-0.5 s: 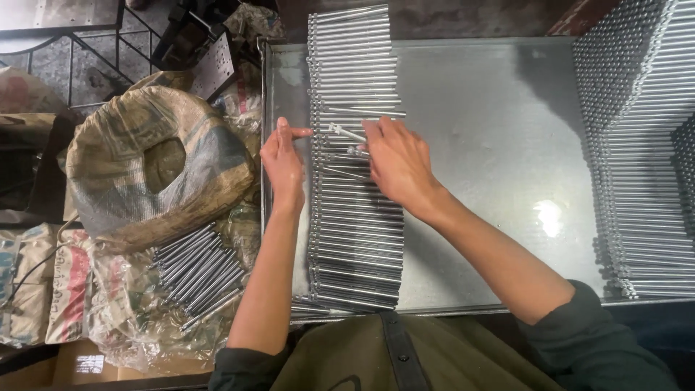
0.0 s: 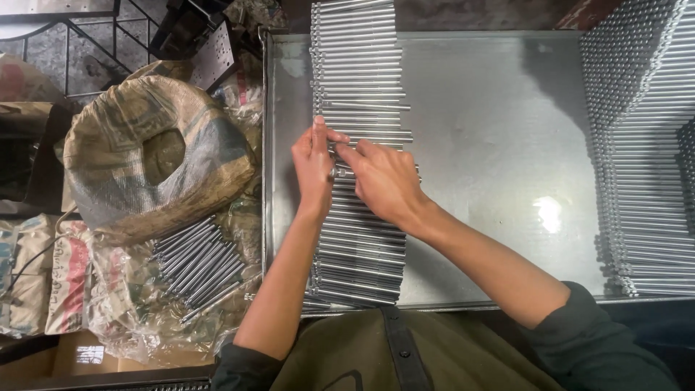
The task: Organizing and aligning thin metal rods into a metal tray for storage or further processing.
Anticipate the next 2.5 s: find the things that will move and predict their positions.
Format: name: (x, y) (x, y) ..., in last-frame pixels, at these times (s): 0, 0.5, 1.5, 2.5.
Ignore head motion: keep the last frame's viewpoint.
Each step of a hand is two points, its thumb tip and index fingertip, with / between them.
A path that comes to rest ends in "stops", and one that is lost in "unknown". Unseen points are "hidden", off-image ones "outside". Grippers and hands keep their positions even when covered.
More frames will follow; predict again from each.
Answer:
small bunch of thin metal rods: (358, 165) (361, 132) (367, 140) hidden
left hand: (314, 114)/(337, 139) (286, 114)/(317, 125) (282, 105)/(301, 125) (326, 85)/(303, 56)
right hand: (367, 172)/(345, 159) (349, 141)/(352, 129) (352, 164)/(348, 142) (386, 86)/(423, 49)

